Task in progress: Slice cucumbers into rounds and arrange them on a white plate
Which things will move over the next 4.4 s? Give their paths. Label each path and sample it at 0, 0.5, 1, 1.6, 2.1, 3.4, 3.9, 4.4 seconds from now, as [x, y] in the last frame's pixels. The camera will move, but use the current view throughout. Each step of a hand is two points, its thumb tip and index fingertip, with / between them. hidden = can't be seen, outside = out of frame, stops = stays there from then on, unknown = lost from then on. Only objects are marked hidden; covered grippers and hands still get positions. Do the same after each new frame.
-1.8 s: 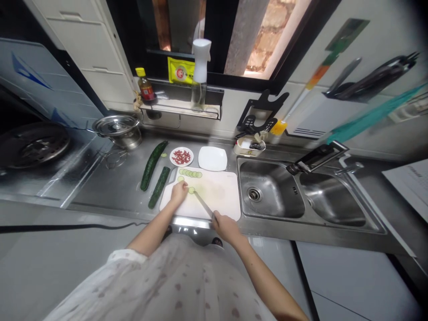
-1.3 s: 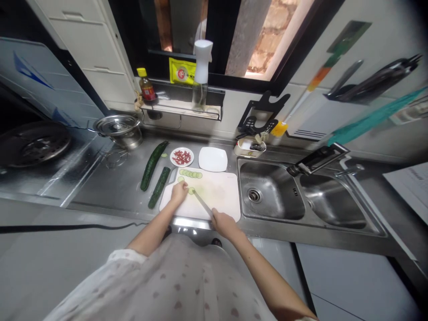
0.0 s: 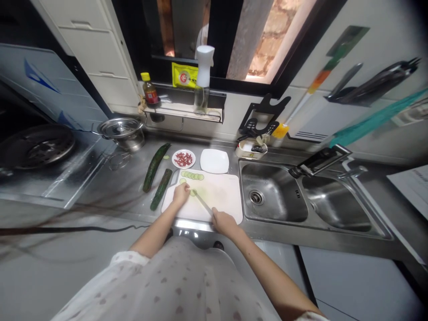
kitchen knife: [205, 205] [205, 203] [210, 206] [217, 203] [216, 202] [222, 203] [224, 205] [220, 203]
round cucumber slice: [201, 177] [201, 177] [201, 177] [201, 177] [201, 177] [201, 177] [202, 178] [199, 190]
left hand: [187, 190]/[189, 187] [187, 190]/[189, 188] [190, 191]/[191, 187] [191, 192]/[192, 190] [191, 191]/[192, 192] [197, 178]/[198, 174] [199, 177]/[201, 176] [197, 187]/[198, 187]
right hand: [214, 217]/[212, 214] [216, 215]/[212, 211] [218, 215]/[217, 214] [223, 213]/[222, 214] [222, 213]/[221, 215] [227, 214]/[226, 215] [229, 217]/[229, 219] [226, 215]/[225, 216]

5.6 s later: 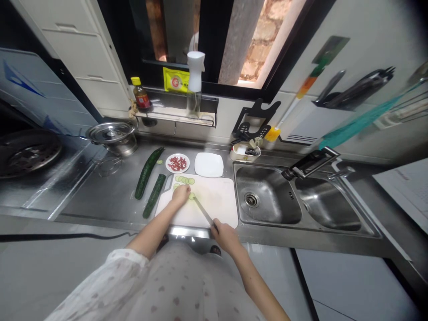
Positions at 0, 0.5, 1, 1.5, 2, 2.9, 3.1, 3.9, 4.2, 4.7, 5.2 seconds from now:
right hand: [213, 227]/[214, 227] [213, 227]/[212, 225] [213, 224]/[211, 221] [210, 221]/[209, 219] [210, 222]/[208, 219] [211, 222]/[209, 219] [210, 221]/[209, 219] [215, 229]/[214, 227] [213, 225]/[212, 223] [211, 221]/[210, 219] [214, 226]/[213, 224]

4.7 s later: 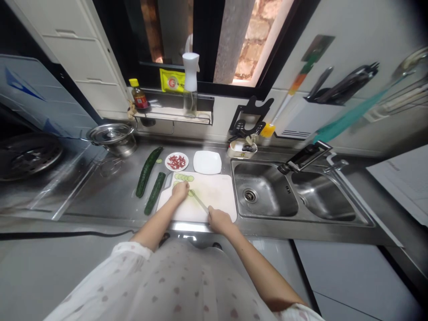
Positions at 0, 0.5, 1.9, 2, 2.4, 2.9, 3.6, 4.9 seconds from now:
kitchen knife: [202, 204] [204, 207] [212, 203] [212, 203] [212, 203] [212, 203] [215, 206] [208, 210]
round cucumber slice: [191, 192] [191, 192] [176, 189] [176, 189] [176, 189] hidden hidden hidden
round cucumber slice: hidden hidden [191, 178] [191, 178] [191, 178] [191, 178] [192, 178] [192, 196]
left hand: [187, 187]/[187, 188] [187, 189]/[189, 188] [175, 189]/[174, 189] [173, 190]/[173, 189] [172, 190]/[173, 188] [177, 187]/[178, 185] [190, 179]/[191, 178] [189, 191]/[190, 192]
right hand: [211, 215]/[210, 213] [214, 219]/[213, 218] [218, 214]/[219, 216] [218, 215]/[219, 216] [218, 214]/[219, 216] [219, 216]/[219, 216] [222, 218]/[222, 220] [216, 222]/[217, 222]

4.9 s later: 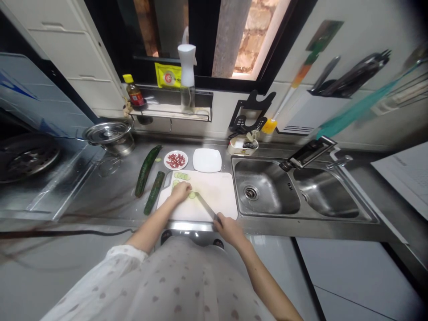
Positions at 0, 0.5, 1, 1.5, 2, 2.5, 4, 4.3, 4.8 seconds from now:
kitchen knife: [208, 209] [205, 209] [204, 209] [203, 207] [202, 207] [204, 209] [205, 209] [210, 211] [217, 203]
right hand: [216, 221]/[217, 221] [214, 222]/[215, 222] [213, 224]/[213, 223] [212, 222]/[212, 220] [210, 219]/[210, 217] [215, 225]/[214, 224] [215, 222]/[214, 220] [219, 224]/[218, 223] [223, 213]/[222, 215]

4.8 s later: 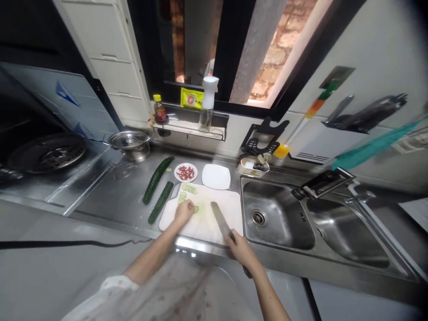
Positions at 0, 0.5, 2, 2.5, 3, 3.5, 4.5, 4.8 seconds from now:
kitchen knife: [223, 223] [220, 219] [219, 218] [216, 222] [213, 223] stops
round cucumber slice: [195, 209] [181, 205] hidden hidden hidden hidden hidden hidden
round cucumber slice: [194, 191] [194, 191] [196, 191] [200, 204] stops
left hand: [194, 208]/[193, 207] [176, 205]/[178, 204] [194, 193]/[195, 190] [197, 203]/[199, 200] [195, 201]/[197, 200] stops
right hand: [227, 236]/[227, 238] [225, 231]/[224, 233] [224, 231]/[225, 233] [221, 236]/[222, 237] [218, 236]/[219, 238] [218, 236]/[217, 236] [218, 235]/[217, 236] [219, 240]/[219, 239]

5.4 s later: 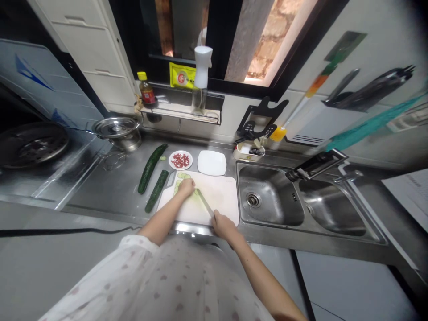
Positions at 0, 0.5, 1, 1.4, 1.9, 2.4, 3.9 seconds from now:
kitchen knife: [207, 206] [208, 207] [210, 211] [214, 212] [216, 210] [215, 209] [218, 208]
round cucumber slice: [197, 191] [197, 191] [197, 192] [198, 192] [187, 195] [177, 195] hidden
left hand: [193, 188]/[193, 186] [193, 188]/[193, 186] [193, 188]/[195, 188] [194, 189]/[195, 189] [184, 195]/[184, 194] [173, 195]/[174, 195] [184, 179]/[186, 176]
right hand: [214, 218]/[213, 217] [214, 220]/[214, 219] [216, 225]/[216, 224] [218, 224]/[218, 226] [220, 222]/[220, 224] [220, 220]/[220, 223] [223, 222]/[223, 224]

